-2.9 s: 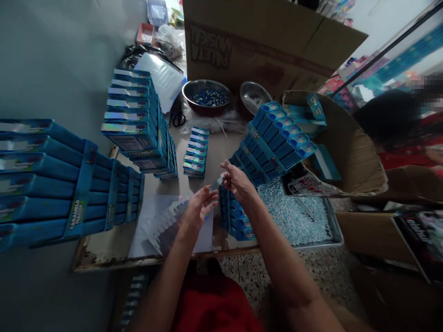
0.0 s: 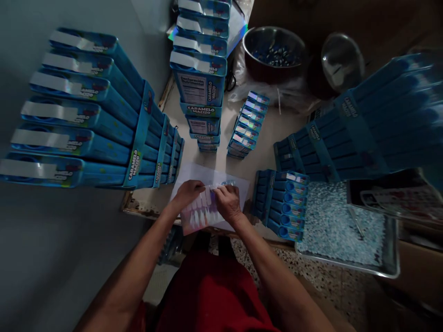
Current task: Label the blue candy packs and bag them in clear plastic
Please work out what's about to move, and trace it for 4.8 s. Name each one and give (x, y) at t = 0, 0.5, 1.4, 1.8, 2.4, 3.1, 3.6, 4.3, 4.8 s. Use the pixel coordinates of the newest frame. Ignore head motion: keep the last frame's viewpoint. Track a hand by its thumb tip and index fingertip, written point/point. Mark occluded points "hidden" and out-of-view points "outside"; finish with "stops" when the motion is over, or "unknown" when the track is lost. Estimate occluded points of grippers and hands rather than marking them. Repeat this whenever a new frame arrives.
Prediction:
holographic sticker sheet: (204, 208) (214, 195) (218, 195) stops
holographic sticker strip: hidden hidden (288, 223) (294, 190) stops
holographic sticker strip: hidden hidden (309, 260) (310, 214) (304, 206) (328, 210) (300, 205) (293, 197) (291, 197)
left hand: (205, 188)/(205, 192) (210, 181)/(208, 176) (283, 215)/(269, 217) (295, 187)/(284, 188) (291, 182)/(279, 183) (316, 207)/(299, 205) (285, 197)/(276, 201) (281, 193)/(272, 193) (217, 179)/(212, 181)
right hand: (216, 194)/(213, 192) (235, 210)/(237, 215) (296, 222)/(295, 228) (304, 188)/(302, 194) (297, 184)/(304, 189) (325, 180)/(329, 192) (305, 203)/(317, 199) (298, 195)/(311, 195) (245, 190)/(240, 183)

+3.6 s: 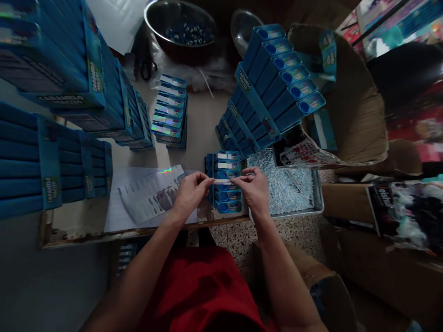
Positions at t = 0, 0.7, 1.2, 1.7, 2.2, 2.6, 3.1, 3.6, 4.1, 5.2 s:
holographic sticker sheet: (151, 195) (151, 195) (158, 195) (149, 214) (147, 213) (150, 215) (154, 211) (161, 196) (152, 199) (152, 199)
holographic sticker strip: hidden hidden hidden hidden hidden hidden hidden (175, 203) (199, 211) (226, 187)
left hand: (214, 178)/(209, 183) (219, 175)/(212, 177) (161, 179)/(156, 181) (156, 185)/(156, 190) (154, 188)/(152, 192) (154, 190)/(153, 194) (154, 190)/(153, 195) (156, 182)/(155, 180) (195, 206)/(193, 208) (209, 184)/(199, 185)
right hand: (232, 178)/(243, 172) (230, 173)/(244, 170) (181, 182)/(176, 176) (170, 192)/(163, 183) (165, 193)/(159, 184) (166, 199)/(160, 187) (165, 199)/(163, 195) (178, 202)/(182, 205) (206, 212)/(208, 215) (244, 178)/(252, 185)

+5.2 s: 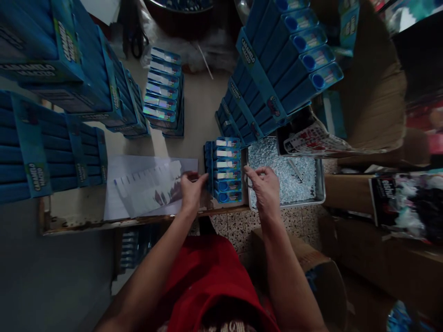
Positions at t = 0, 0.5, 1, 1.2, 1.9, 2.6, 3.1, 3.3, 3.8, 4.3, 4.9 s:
holographic sticker sheet: (148, 188) (148, 188) (148, 188) (148, 188) (148, 188) (159, 191) (153, 198) (155, 197) (158, 194) (150, 191) (150, 191)
holographic sticker strip: hidden (235, 194) (223, 194) (222, 189) stops
holographic sticker strip: hidden hidden hidden hidden hidden hidden hidden hidden hidden (197, 210) (222, 198)
left hand: (207, 173)/(197, 175) (237, 198)/(229, 192) (217, 192)/(213, 194) (216, 187)/(213, 189) (219, 184)/(215, 187) (167, 169)/(167, 171) (165, 173)/(165, 177) (165, 174)/(167, 177) (169, 170)/(170, 173) (185, 193)/(192, 189) (215, 196)/(214, 198)
right hand: (244, 167)/(253, 174) (239, 170)/(246, 179) (233, 189)/(242, 185) (234, 183)/(243, 178) (231, 183)/(246, 176) (180, 183)/(175, 173) (174, 184)/(167, 172) (176, 186)/(171, 175) (176, 193)/(178, 193) (197, 214)/(204, 212) (231, 197)/(233, 203)

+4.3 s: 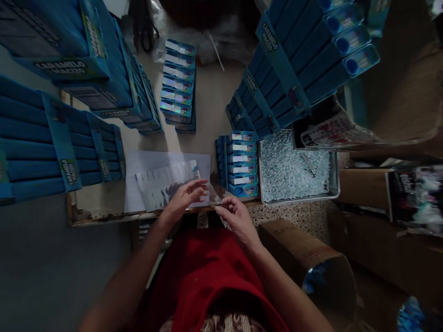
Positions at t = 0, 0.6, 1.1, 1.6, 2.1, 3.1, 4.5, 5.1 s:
bundle of blue candy packs: (242, 165) (242, 165) (242, 165) (240, 168) (200, 84) (176, 50) stops
holographic sticker strip: (240, 137) (240, 137) (240, 137) (240, 137) (189, 35) hidden hidden hidden
holographic sticker strip: (239, 148) (239, 148) (239, 148) (239, 148) (192, 57) hidden hidden hidden
holographic sticker strip: (239, 159) (239, 159) (239, 159) (239, 159) (194, 78) hidden hidden hidden
holographic sticker strip: (240, 170) (240, 170) (240, 170) (240, 170) (197, 100) hidden hidden hidden
holographic sticker strip: (216, 203) (240, 192) (240, 192) (239, 193) hidden hidden hidden hidden
holographic sticker strip: hidden hidden hidden hidden hidden hidden (224, 152) (224, 137)
left hand: (204, 187)/(209, 183) (233, 190)/(231, 192) (234, 191)/(232, 194) (230, 173)/(223, 164) (198, 114)/(182, 94) (188, 164)/(187, 165) (218, 152)/(214, 157) (219, 137)/(214, 141)
right hand: (217, 207)/(223, 206) (249, 191)/(250, 197) (247, 188)/(250, 195) (251, 176)/(253, 163) (219, 109)/(223, 82) (196, 166)/(192, 163) (231, 150)/(230, 154) (231, 137)/(229, 140)

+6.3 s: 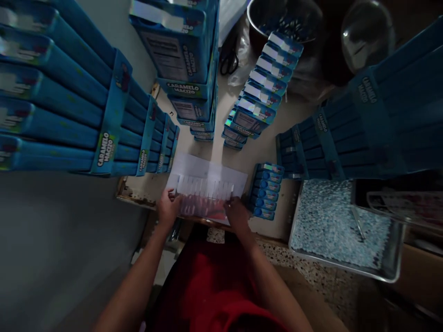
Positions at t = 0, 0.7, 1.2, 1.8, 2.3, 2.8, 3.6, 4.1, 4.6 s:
holographic sticker sheet: (203, 197) (207, 199) (204, 208) (207, 220) (196, 222) (201, 219) (215, 189) (205, 183) (205, 176)
left hand: (182, 195)/(174, 189) (186, 199)/(184, 186) (183, 213)/(182, 199) (183, 212)/(181, 210) (191, 205)/(187, 207) (178, 194)/(175, 193) (185, 180)/(189, 181) (177, 182)/(178, 186) (185, 176)/(183, 170)

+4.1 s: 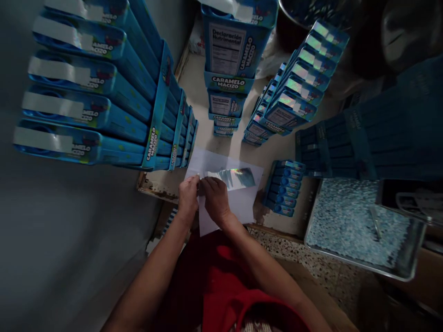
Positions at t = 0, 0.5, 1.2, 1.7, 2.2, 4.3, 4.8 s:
holographic sticker strip: hidden (240, 193) (295, 174) (289, 171) stops
left hand: (202, 177)/(202, 181) (208, 171)/(204, 165) (294, 172)/(285, 173) (288, 168)/(282, 169) (286, 171)/(277, 171) (212, 173)/(212, 171) (215, 173)/(214, 175)
right hand: (205, 189)/(200, 182) (252, 200)/(249, 200) (302, 173)/(297, 177) (295, 171)/(292, 176) (311, 169)/(315, 175) (260, 179)/(257, 173) (213, 180)/(210, 170)

